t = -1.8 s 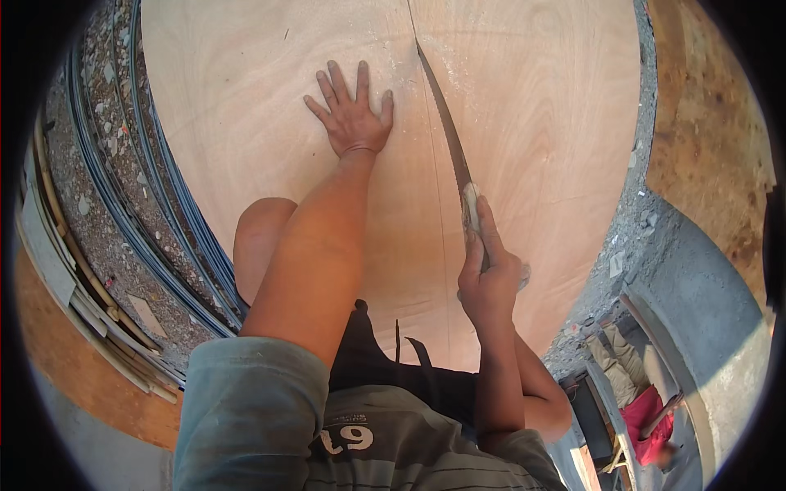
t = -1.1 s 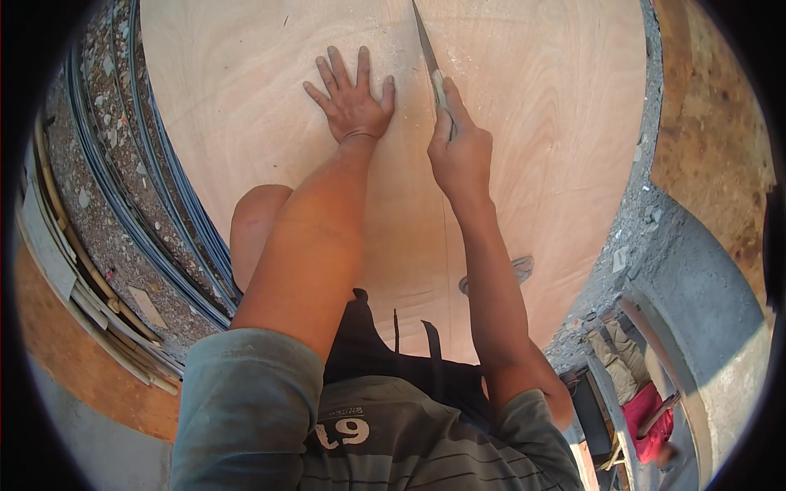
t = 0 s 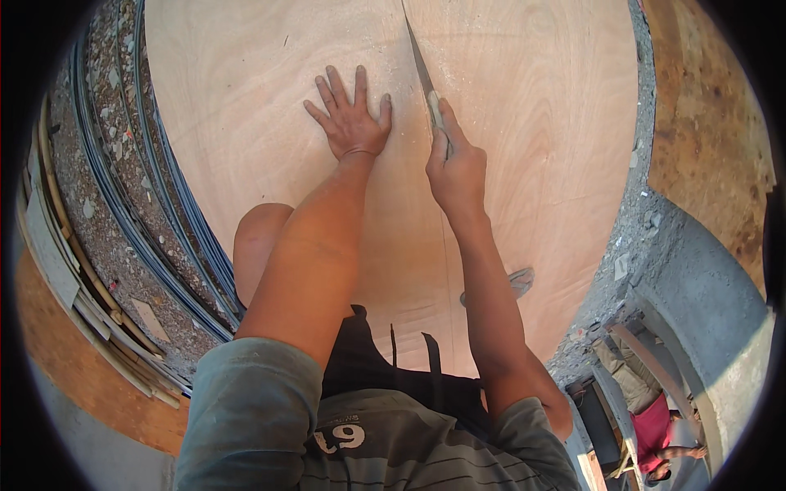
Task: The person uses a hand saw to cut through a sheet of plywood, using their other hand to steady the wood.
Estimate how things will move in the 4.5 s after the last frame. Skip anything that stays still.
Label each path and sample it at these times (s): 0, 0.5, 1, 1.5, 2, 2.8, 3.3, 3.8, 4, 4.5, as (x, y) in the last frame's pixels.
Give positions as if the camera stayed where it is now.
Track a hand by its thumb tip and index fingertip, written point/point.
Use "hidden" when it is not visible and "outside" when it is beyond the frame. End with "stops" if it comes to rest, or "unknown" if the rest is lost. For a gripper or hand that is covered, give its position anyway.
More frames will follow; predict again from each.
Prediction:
hand saw with pale handle: (427, 86) (431, 112) (445, 158) (451, 176) (447, 187) (425, 104) (427, 102) (427, 96) (442, 194) (448, 202)
right hand: (439, 135)/(443, 101) (445, 167)/(449, 135) (458, 219)/(463, 186) (464, 233)/(470, 201) (461, 245)/(468, 212) (439, 157)/(444, 128) (439, 148)/(442, 119) (440, 149)/(444, 119) (459, 246)/(465, 214) (463, 252)/(467, 221)

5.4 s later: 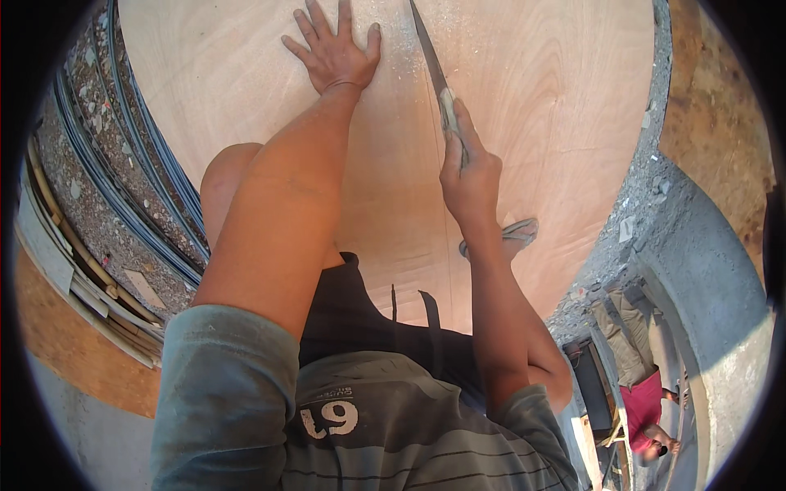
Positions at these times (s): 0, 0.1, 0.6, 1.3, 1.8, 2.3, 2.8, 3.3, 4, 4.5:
hand saw with pale handle: (440, 81) (452, 145) (452, 143) (456, 106) (458, 113) (453, 100) (458, 111) (455, 105) (443, 106) (423, 92)
right hand: (452, 132)/(457, 100) (465, 203)/(471, 169) (464, 212)/(472, 179) (468, 161)/(476, 127) (468, 171)/(477, 139) (462, 151)/(467, 118) (469, 169)/(475, 138) (464, 162)/(471, 131) (459, 162)/(467, 131) (461, 245)/(490, 240)

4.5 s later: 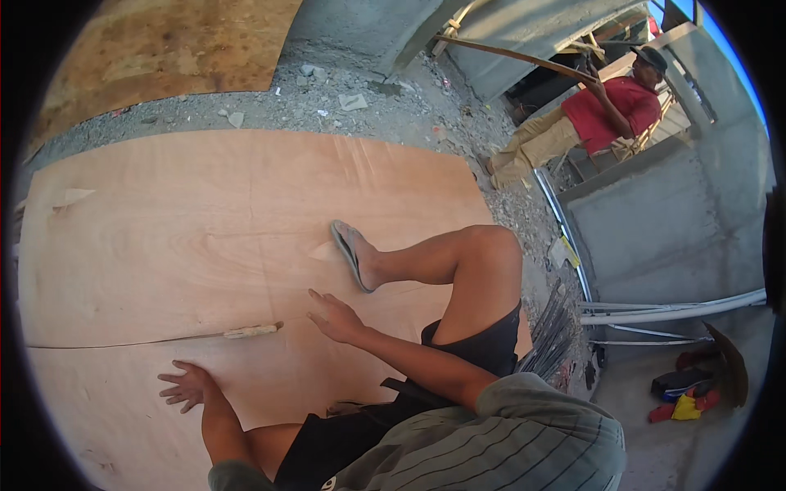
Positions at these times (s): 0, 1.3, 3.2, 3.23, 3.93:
hand saw with pale handle: (219, 335) (219, 335) (236, 323) (247, 323) (261, 313)
left hand: (175, 360)/(158, 375) (289, 345)/(251, 380) unknown
right hand: (309, 318)/(310, 289) (291, 246)/(291, 225) (264, 325)/(242, 323) (273, 324)/(251, 321) (281, 320)/(258, 317)

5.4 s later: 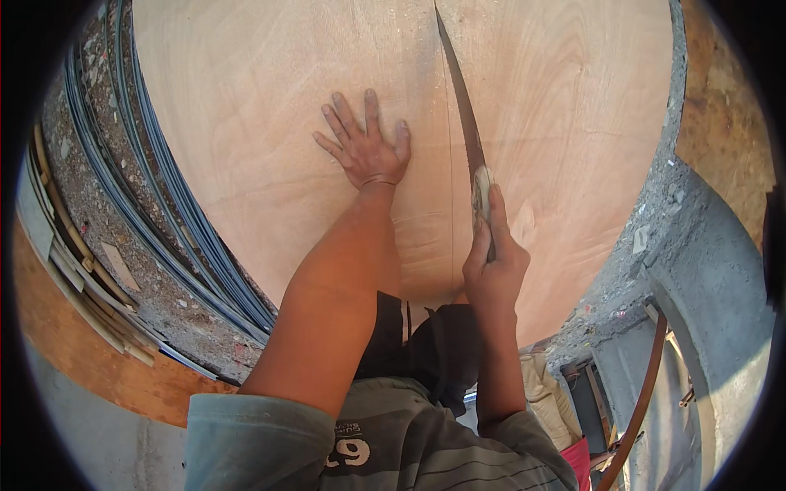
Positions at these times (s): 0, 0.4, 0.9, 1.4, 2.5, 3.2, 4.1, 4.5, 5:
hand saw with pale handle: (473, 145) (476, 161) (473, 177) (476, 189) (476, 124) (458, 124) (464, 81) (467, 118) (467, 120)
right hand: (482, 205)/(497, 169) (483, 226)/(494, 190) (483, 231)/(496, 196) (486, 254)/(496, 219) (484, 192)/(493, 154) (469, 186)/(477, 152) (476, 158)/(485, 126) (478, 188)/(487, 155) (476, 194)/(485, 162)

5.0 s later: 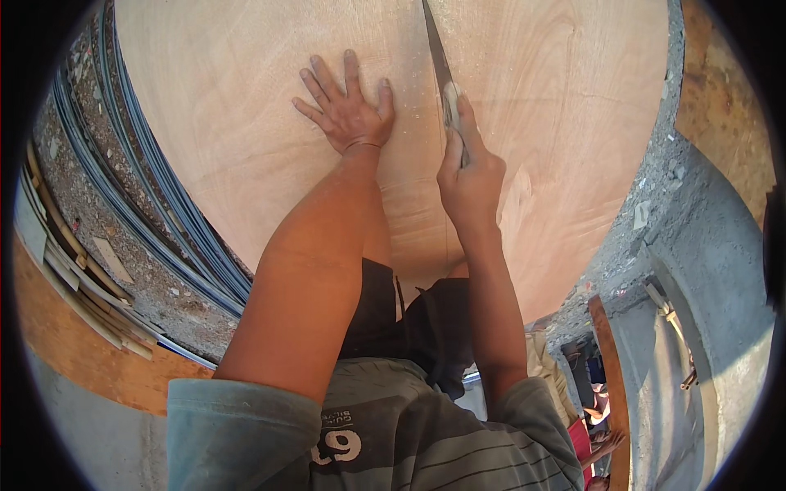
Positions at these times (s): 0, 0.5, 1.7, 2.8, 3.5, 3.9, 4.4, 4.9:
hand saw with pale handle: (443, 75) (443, 77) (452, 164) (460, 186) (444, 112) (445, 113) stops
right hand: (459, 152)/(466, 117) (457, 149)/(466, 115) (462, 219)/(469, 187) (467, 240)/(475, 214) (454, 176)/(459, 147) (458, 178)/(466, 147) (524, 197)/(546, 198) (521, 190)/(540, 198)

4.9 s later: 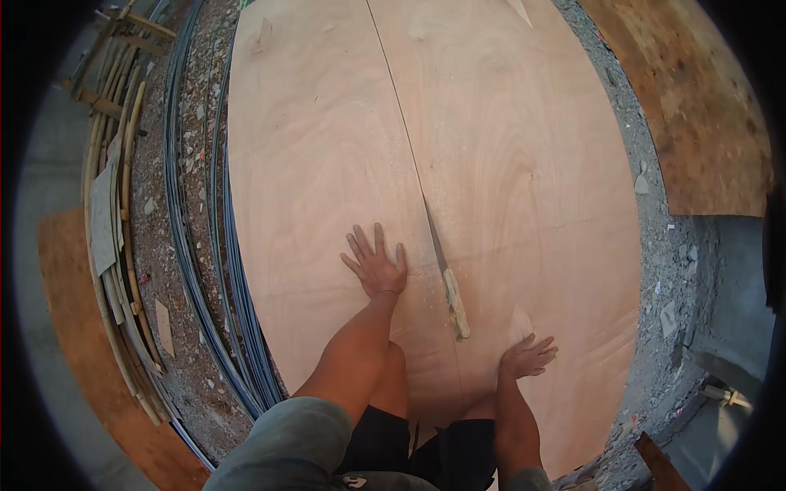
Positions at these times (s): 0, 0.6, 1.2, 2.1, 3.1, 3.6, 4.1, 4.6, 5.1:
left hand: (399, 246)/(376, 224) (395, 238)/(373, 218) (423, 356)/(392, 312) (405, 329)/(376, 313) stops
right hand: (533, 334)/(554, 338) (531, 331)/(553, 336) (527, 319)/(552, 324) (528, 330)/(553, 335) (459, 327)/(455, 311) (453, 315)/(450, 301) (457, 301)/(452, 288) (451, 310)/(448, 296) (454, 328)/(449, 314)

